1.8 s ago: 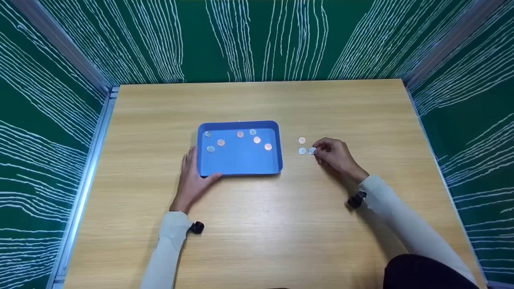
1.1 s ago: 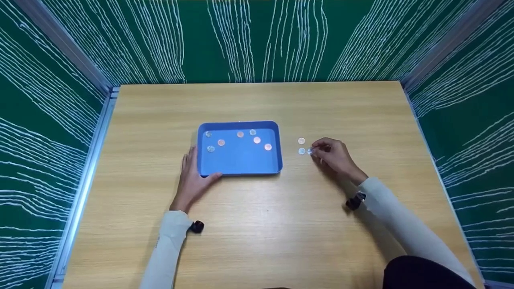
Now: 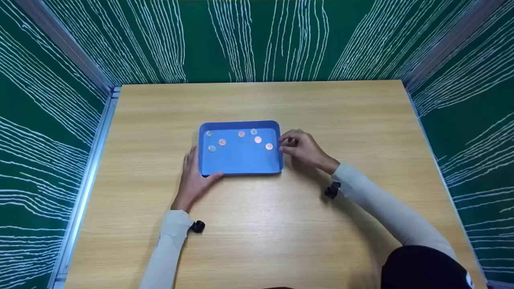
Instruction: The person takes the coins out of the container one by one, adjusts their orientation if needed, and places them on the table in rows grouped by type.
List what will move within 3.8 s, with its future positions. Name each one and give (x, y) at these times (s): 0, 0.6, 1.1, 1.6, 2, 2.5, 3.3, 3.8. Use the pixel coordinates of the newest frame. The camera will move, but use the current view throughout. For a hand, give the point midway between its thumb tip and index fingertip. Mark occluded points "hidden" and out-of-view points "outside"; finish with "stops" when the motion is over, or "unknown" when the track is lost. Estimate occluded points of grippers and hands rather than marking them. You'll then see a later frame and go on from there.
copper coin: (269, 146) (269, 146) (268, 147) (268, 147) (269, 147) (270, 146) (287, 130) (306, 135)
right hand: (289, 144) (278, 146) (277, 145) (277, 146) (278, 146) (279, 144) (299, 128) (315, 134)

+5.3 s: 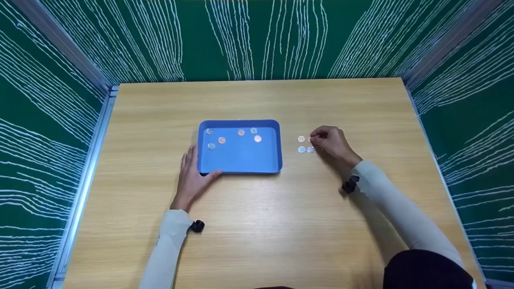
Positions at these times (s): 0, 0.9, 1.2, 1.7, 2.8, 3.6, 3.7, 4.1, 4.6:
right hand: (321, 136) (310, 133) (301, 133) (285, 133) (267, 135) (261, 136) (259, 136) (249, 136) (239, 138)

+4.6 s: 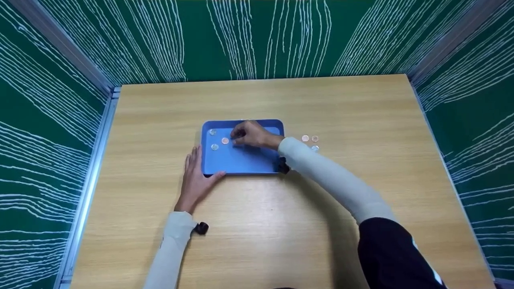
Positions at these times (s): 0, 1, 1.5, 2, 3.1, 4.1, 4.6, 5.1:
copper coin: (225, 140) (225, 140) (226, 141) (225, 142) (252, 141) (285, 139) (302, 142) (320, 138)
right hand: (243, 138) (235, 139) (235, 141) (233, 142) (262, 140) (294, 136) (314, 139) (331, 136)

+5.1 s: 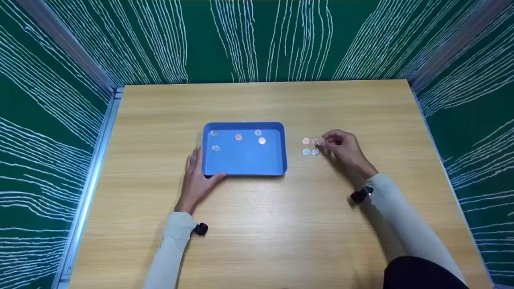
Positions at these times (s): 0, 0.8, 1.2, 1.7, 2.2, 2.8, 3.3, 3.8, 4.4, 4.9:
right hand: (332, 139) (337, 140) (339, 140) (339, 140) (338, 137) (330, 134) (313, 134) (298, 136) (279, 138) (266, 135)

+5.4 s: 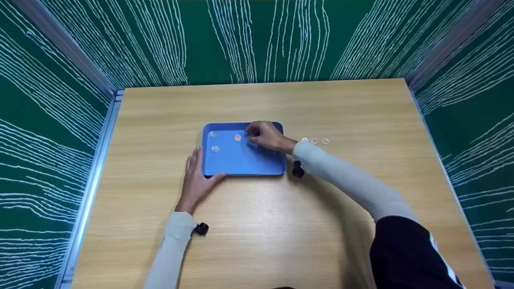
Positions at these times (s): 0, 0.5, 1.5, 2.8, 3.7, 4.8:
copper coin: (238, 137) (238, 137) (238, 138) (238, 138) (237, 140) (267, 131)
right hand: (257, 135) (250, 137) (247, 136) (247, 137) (246, 139) (277, 130)

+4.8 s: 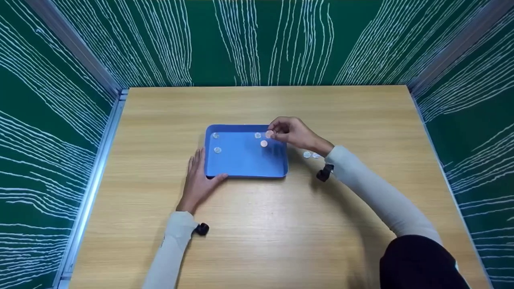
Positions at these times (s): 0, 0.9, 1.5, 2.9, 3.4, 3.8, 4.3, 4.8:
copper coin: (270, 134) (310, 135) (303, 142) (294, 144) hidden hidden hidden hidden
right hand: (279, 133) (321, 134) (314, 140) (304, 139) (295, 137) (284, 139) (274, 143) (273, 142)

